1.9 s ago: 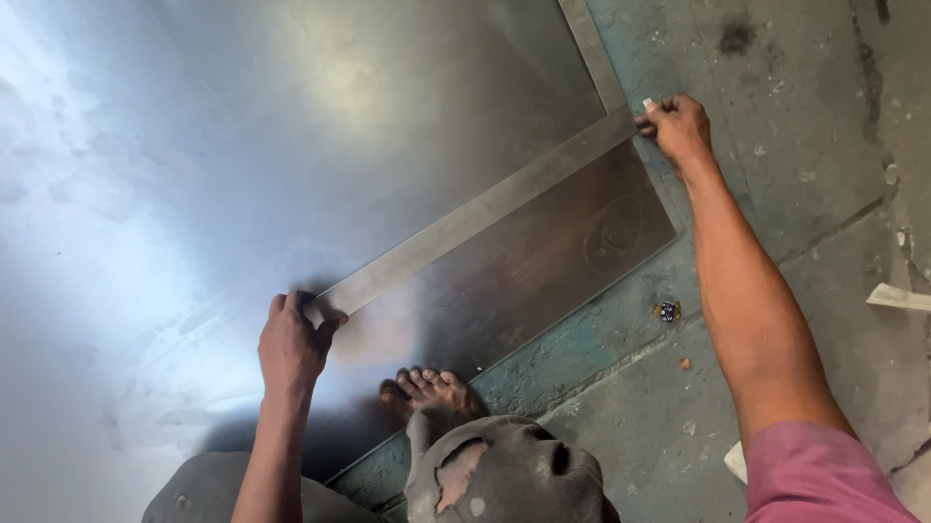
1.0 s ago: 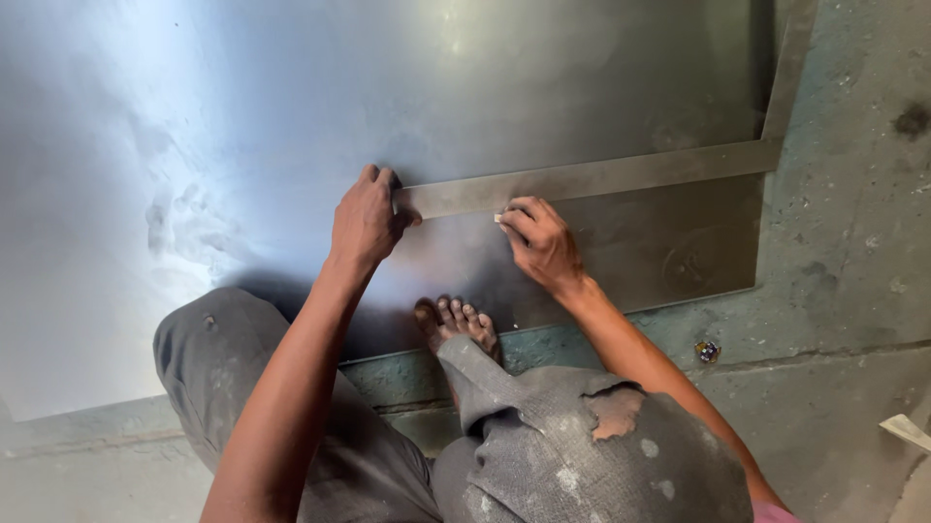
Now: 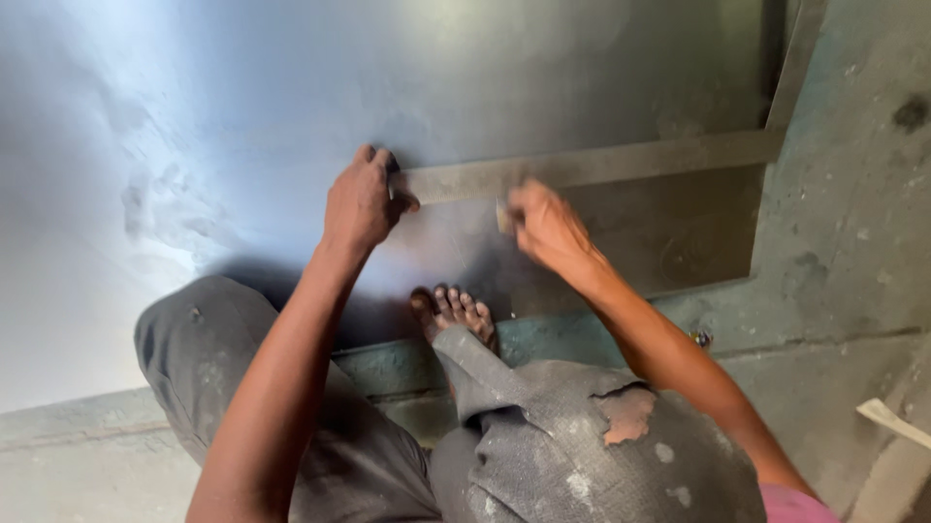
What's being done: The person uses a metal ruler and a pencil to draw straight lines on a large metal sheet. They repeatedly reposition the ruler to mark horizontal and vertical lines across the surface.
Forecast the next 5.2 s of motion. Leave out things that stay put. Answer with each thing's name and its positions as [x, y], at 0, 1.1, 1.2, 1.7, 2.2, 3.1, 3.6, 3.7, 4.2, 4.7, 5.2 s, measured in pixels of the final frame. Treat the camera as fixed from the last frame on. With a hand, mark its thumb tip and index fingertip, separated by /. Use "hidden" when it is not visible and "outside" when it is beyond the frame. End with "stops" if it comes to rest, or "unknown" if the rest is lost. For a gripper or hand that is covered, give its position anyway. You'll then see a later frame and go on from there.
L-shaped metal ruler: [585, 167] [499, 173] [415, 180] [358, 192] [360, 190] [363, 188] [357, 183] stops
short yellow pencil: [508, 216] [554, 222] [573, 215] [538, 241] [527, 223] [508, 270] [493, 196] [491, 199] [480, 200] [486, 241] [459, 195]
left hand: [413, 206]/[388, 170] [321, 196]/[294, 146] [250, 220]/[210, 192] [263, 221]/[227, 192] [270, 220]/[243, 188] [270, 221]/[241, 188] [264, 216]/[236, 184] [266, 214]/[235, 182] [267, 212]/[242, 177] [267, 213]/[233, 185] [270, 210]/[233, 187]
right hand: [512, 242]/[516, 236] [550, 220]/[549, 216] [570, 213]/[570, 209] [533, 247]/[535, 235] [518, 228]/[520, 212] [508, 284]/[504, 274] [489, 202]/[491, 196] [492, 207]/[496, 200] [473, 208]/[476, 194] [476, 248]/[476, 236] [456, 203]/[456, 193]

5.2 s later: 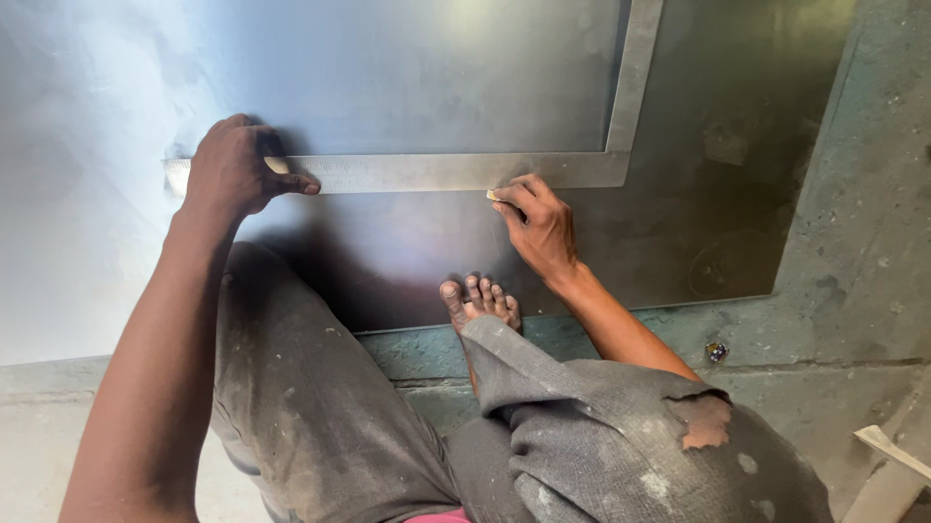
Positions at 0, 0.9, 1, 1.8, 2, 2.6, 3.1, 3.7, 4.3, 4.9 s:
L-shaped metal ruler: [403, 173] [400, 168] [400, 168] [400, 165] [397, 165] [401, 160] [403, 158] [402, 157] [400, 158] [392, 149]
short yellow pencil: [500, 198] [482, 196] [479, 195] [466, 193] [459, 190] [452, 190] [460, 255] [464, 234] [486, 237] [471, 232]
left hand: [314, 195]/[281, 170] [312, 190]/[277, 164] [312, 191]/[277, 163] [315, 187]/[276, 159] [316, 187]/[276, 159] [316, 180]/[275, 151] [316, 172]/[272, 140] [319, 175]/[280, 150] [319, 177]/[280, 152] [310, 162]/[268, 131]
right hand: [497, 205]/[498, 196] [476, 203]/[479, 190] [475, 203]/[477, 192] [460, 199]/[461, 188] [460, 194]/[459, 187] [444, 195]/[445, 183] [461, 259]/[460, 253] [464, 242]/[464, 237] [490, 240]/[492, 236] [473, 237]/[475, 231]

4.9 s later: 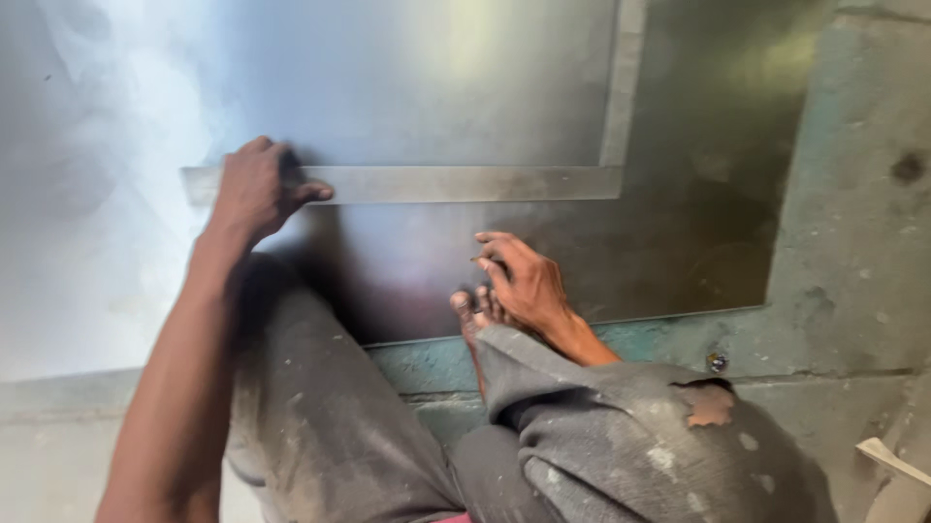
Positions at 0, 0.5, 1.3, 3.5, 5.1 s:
L-shaped metal ruler: [407, 183] [530, 99] [518, 79] [524, 92] hidden
short yellow pencil: [483, 259] [592, 257] [541, 258] hidden [572, 267]
left hand: [331, 194]/[292, 166] [513, 188]/[484, 187] [546, 10]/outside [547, 2]/outside unknown
right hand: [485, 263]/[486, 257] [578, 255]/[590, 245] [499, 278]/[545, 239] [532, 261]/[546, 245] [572, 283]/[573, 262]

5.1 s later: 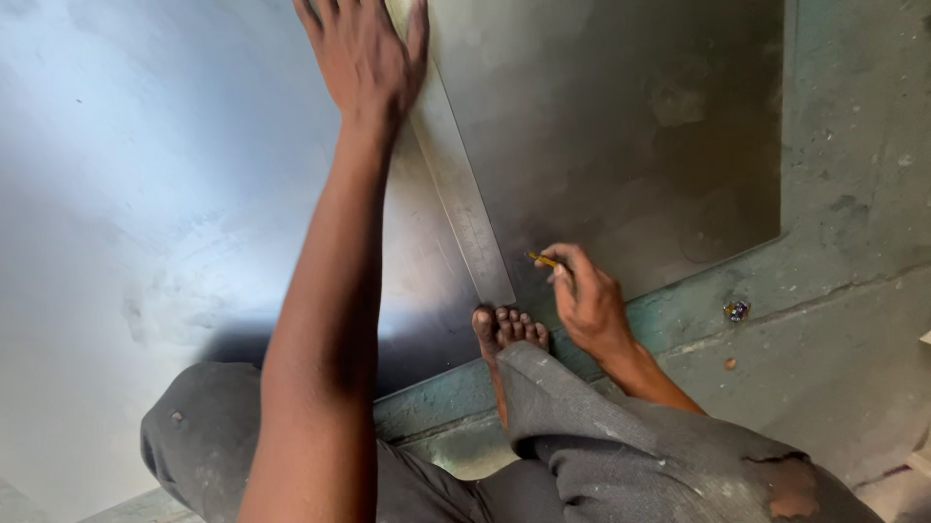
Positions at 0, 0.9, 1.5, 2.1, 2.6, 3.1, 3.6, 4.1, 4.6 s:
L-shaped metal ruler: hidden [414, 134] [409, 111] [411, 126] [418, 131] [426, 135] [414, 142] [393, 120] [383, 115]
short yellow pencil: [545, 260] [484, 274] [484, 270] [485, 272] [481, 6] [491, 147] [498, 246] [471, 267] [465, 273]
right hand: [549, 278]/[545, 254] [458, 303]/[489, 261] [459, 295]/[488, 257] [461, 298]/[490, 258] [498, 29]/[491, 18] unknown

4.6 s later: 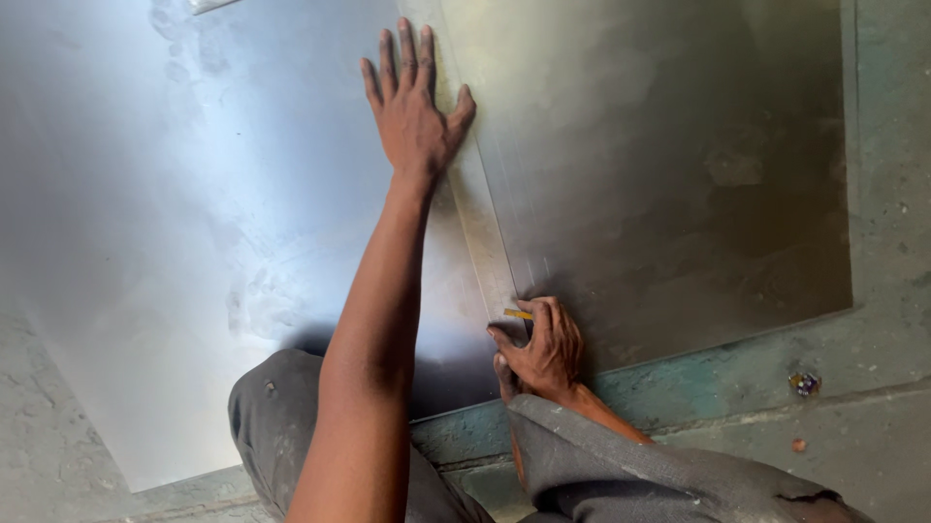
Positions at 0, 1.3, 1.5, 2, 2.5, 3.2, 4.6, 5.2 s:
L-shaped metal ruler: [465, 167] [471, 173] [476, 185] [466, 184] [452, 183] [454, 177] [457, 189] [453, 201]
left hand: [464, 88]/[422, 28] [458, 90]/[425, 32] [461, 92]/[430, 42] [463, 101]/[414, 41] [448, 107]/[407, 58] [451, 107]/[413, 43] [452, 111]/[421, 53] [451, 127]/[399, 69]

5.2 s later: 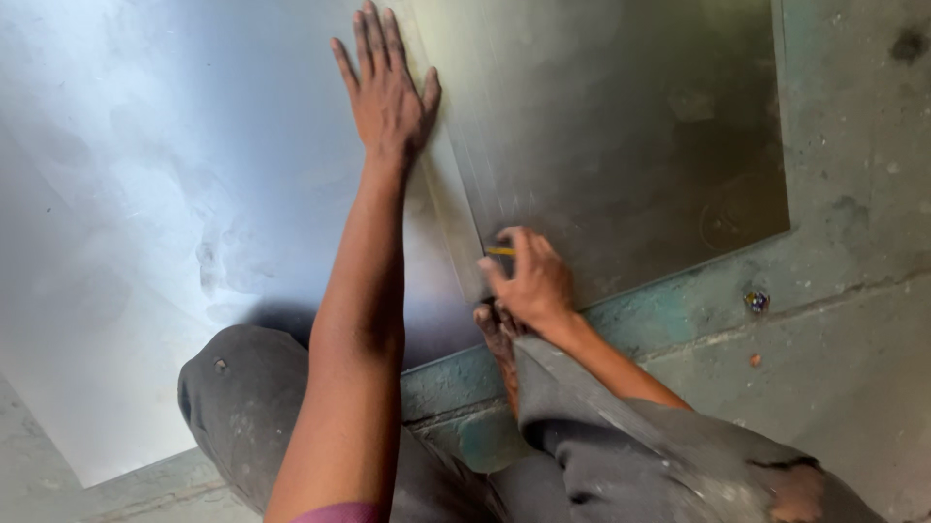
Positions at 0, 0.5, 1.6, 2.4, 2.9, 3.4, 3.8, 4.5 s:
L-shaped metal ruler: [438, 145] [426, 145] [419, 121] [424, 140] [426, 131] [431, 139] [432, 134] [405, 121]
short yellow pencil: [500, 250] [474, 270] [477, 276] [481, 279] [470, 62] [495, 182] [510, 253] [468, 274]
left hand: [436, 68]/[383, 8] [422, 77]/[374, 15] [409, 41]/outside unknown
right hand: [489, 261]/[509, 237] [452, 299]/[476, 260] [454, 299]/[478, 258] [458, 300]/[484, 260] [490, 75]/[483, 73] unknown

